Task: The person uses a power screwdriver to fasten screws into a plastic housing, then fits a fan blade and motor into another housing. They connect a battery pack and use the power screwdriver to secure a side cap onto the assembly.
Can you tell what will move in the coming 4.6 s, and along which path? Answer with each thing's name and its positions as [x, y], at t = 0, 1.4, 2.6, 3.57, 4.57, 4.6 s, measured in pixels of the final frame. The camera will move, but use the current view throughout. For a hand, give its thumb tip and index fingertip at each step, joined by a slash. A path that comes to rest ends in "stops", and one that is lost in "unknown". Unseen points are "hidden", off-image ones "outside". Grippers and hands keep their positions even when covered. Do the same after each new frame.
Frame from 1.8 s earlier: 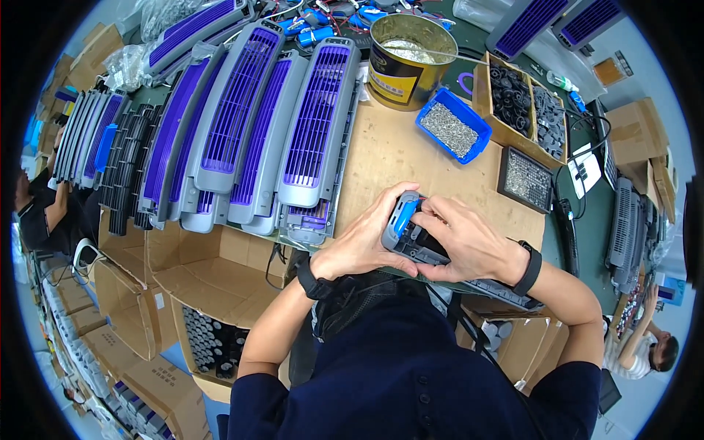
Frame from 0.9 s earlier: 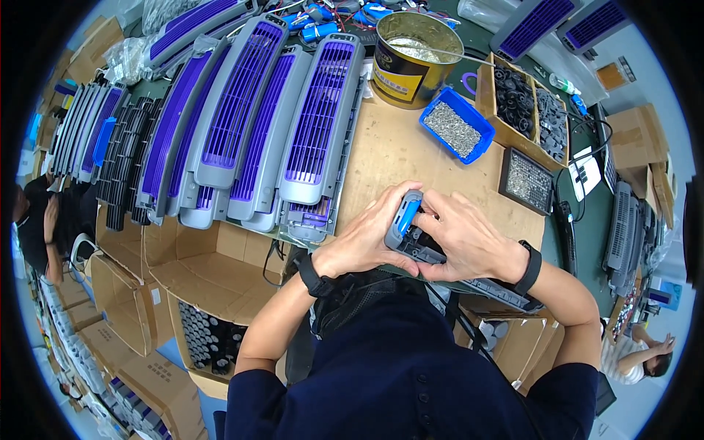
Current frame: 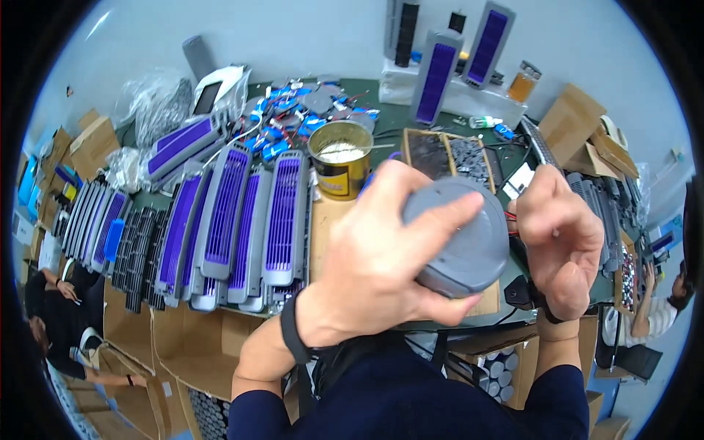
gray fan housing assembly with end cap and battery: [456, 242] [459, 278] [448, 272] stops
black corded power screwdriver: hidden [524, 238] [524, 189] [547, 207] stops
left hand: [459, 282]/[470, 200] [445, 302]/[483, 249] [440, 295]/[467, 253] [442, 294]/[469, 253] [446, 295]/[467, 248] [443, 293]/[467, 246]
right hand: [527, 293]/[509, 216] [519, 245]/[529, 232] [550, 190]/[515, 169] [588, 209]/[537, 168] [582, 211]/[530, 177] [587, 214]/[540, 172]

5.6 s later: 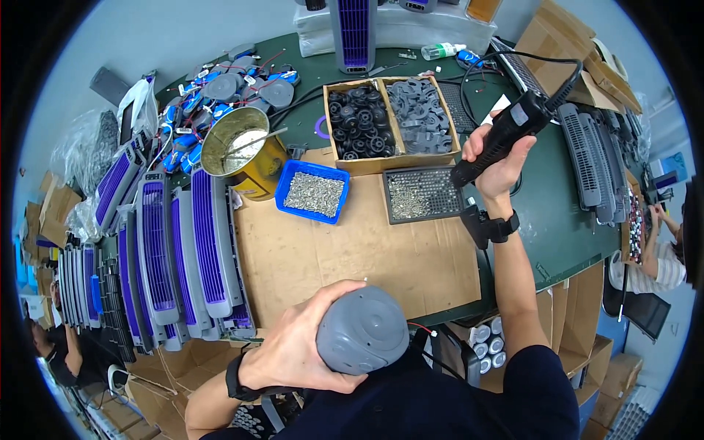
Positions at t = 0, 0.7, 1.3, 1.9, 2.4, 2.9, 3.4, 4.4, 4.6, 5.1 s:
gray fan housing assembly with end cap and battery: [363, 331] [378, 346] [379, 351] [384, 353] [379, 348] [375, 339] [371, 334] [371, 335] [373, 340] [171, 380]
black corded power screwdriver: [503, 137] [535, 221] [522, 234] [536, 218] [502, 135] [497, 138] [555, 158] [526, 271] [522, 278] [534, 176]
left hand: [362, 375]/[362, 284] [374, 382]/[384, 300] [373, 383]/[385, 304] [375, 387]/[396, 308] [372, 383]/[387, 315] [371, 377]/[378, 305] [370, 372]/[375, 293] [370, 374]/[374, 295] [372, 377]/[379, 298] outside/[99, 293]
right hand: [540, 142]/[489, 112] [618, 204]/[557, 144] [610, 212]/[543, 159] [614, 200]/[562, 142] [544, 140]/[493, 110] [536, 143]/[484, 115] [624, 186]/[567, 109] [620, 223]/[571, 211] [616, 240]/[572, 231] [527, 173]/[529, 152]

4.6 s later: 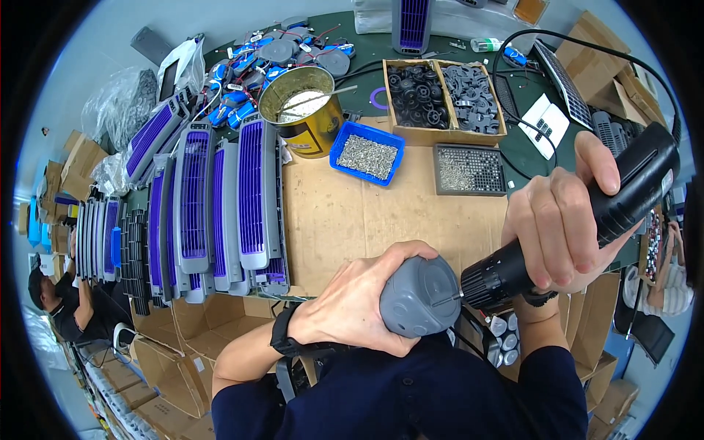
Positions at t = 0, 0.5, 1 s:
gray fan housing assembly with end cap and battery: [420, 296] [213, 306] [323, 277]
black corded power screwdriver: [574, 222] [571, 166] [552, 197]
left hand: [413, 337]/[431, 253] [246, 403]/[139, 206] [228, 305]/[223, 210]
right hand: [643, 192]/[612, 176] [565, 163]/[567, 146] [467, 225]/[471, 218]

